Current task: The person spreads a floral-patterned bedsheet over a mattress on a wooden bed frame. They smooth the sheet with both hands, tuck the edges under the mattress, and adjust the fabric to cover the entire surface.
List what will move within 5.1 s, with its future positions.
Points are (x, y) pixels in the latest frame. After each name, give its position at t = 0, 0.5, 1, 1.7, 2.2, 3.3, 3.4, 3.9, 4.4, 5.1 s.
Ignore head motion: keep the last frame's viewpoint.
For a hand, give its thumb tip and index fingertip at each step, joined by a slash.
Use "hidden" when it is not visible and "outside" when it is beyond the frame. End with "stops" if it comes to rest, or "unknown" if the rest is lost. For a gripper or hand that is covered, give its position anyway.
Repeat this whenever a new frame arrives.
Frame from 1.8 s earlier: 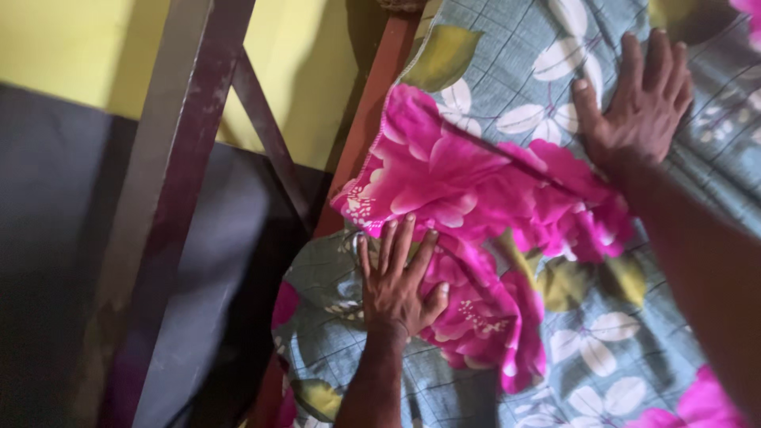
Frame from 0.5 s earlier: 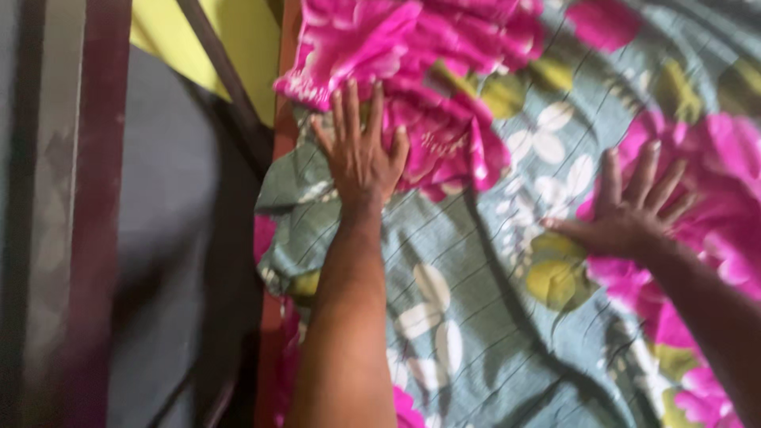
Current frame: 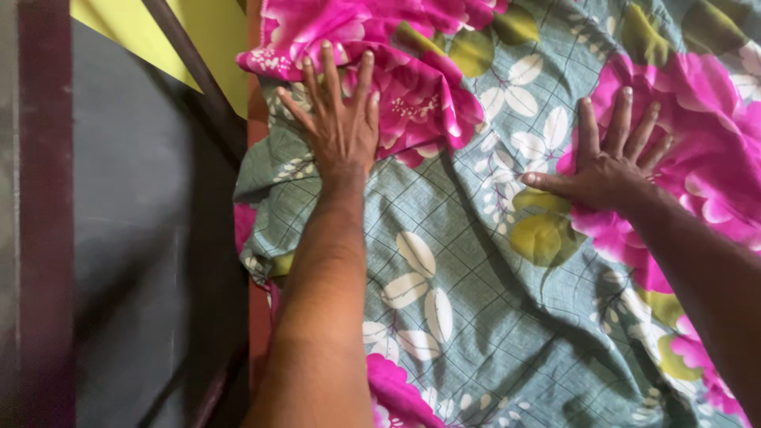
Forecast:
grey-green bedsheet with pink flowers: (505, 214) (505, 214) (505, 214) outside (746, 192) (705, 204) (710, 209) (691, 214) (713, 193) (700, 185)
left hand: (376, 90)/(364, 45) (538, 352)/(497, 297) outside outside outside outside outside outside outside outside
right hand: (534, 182)/(593, 99) (613, 175)/(669, 128) outside outside outside outside outside outside outside outside

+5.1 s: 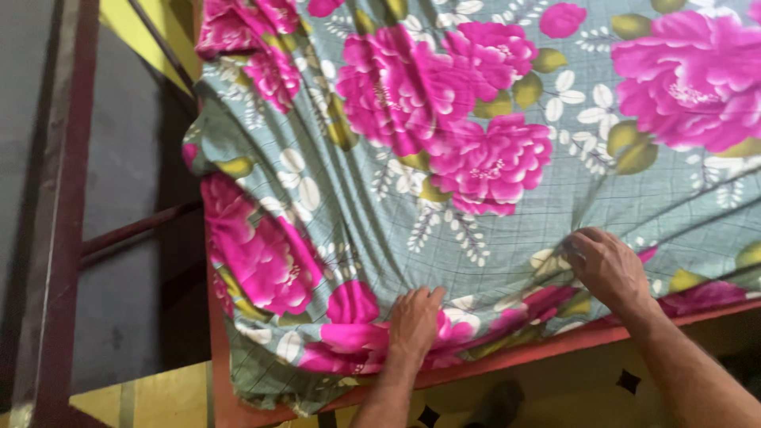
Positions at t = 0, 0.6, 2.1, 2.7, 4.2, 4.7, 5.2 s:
grey-green bedsheet with pink flowers: (487, 166) (502, 125) (634, 89) (656, 79) (679, 39) (717, 43) (715, 49)
left hand: (438, 305)/(440, 296) (433, 318)/(436, 311) (702, 286)/(709, 258) (704, 263)/(705, 258) outside outside outside
right hand: (569, 256)/(568, 243) (594, 259)/(602, 258) (738, 249)/(752, 218) outside outside outside outside

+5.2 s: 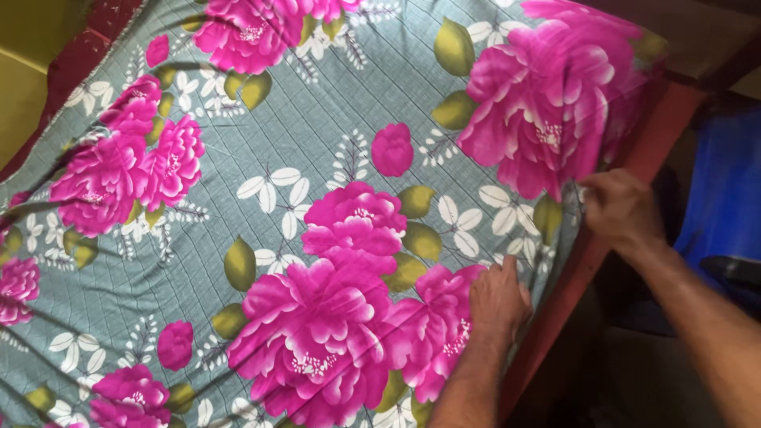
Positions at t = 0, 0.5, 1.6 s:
grey-green bedsheet with pink flowers: (309, 208) (296, 208) (234, 296)
left hand: (522, 286)/(511, 268) (498, 326)/(497, 299) (435, 342)/(465, 341)
right hand: (577, 197)/(573, 189) (542, 228)/(556, 212) (480, 261)/(506, 266)

